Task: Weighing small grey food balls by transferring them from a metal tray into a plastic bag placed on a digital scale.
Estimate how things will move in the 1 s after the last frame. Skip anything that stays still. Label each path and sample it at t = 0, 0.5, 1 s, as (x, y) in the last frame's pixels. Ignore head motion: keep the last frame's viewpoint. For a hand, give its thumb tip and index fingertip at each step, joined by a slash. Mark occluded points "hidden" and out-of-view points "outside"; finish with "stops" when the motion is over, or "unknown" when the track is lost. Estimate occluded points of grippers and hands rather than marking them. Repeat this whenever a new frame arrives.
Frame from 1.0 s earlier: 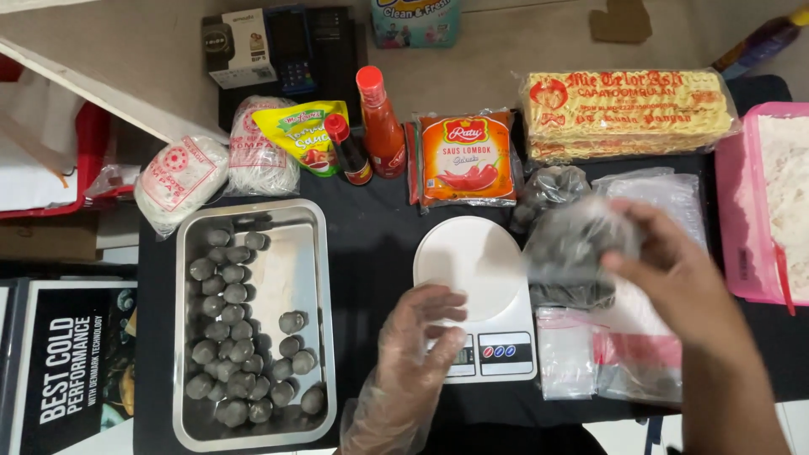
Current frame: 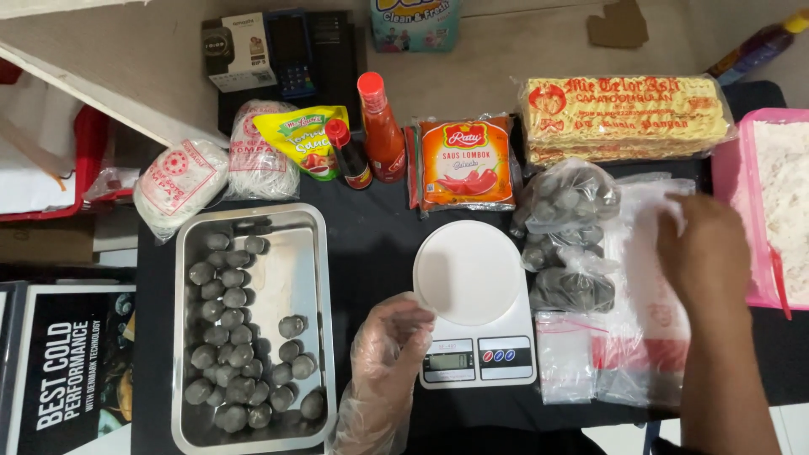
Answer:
empty clear plastic bag: (650, 221) (695, 241) (584, 375)
left hand: (425, 331)/(416, 304) (423, 329)/(417, 309) outside/(463, 331)
right hand: (664, 203)/(659, 200) (716, 246)/(727, 240) (622, 412)/(590, 389)

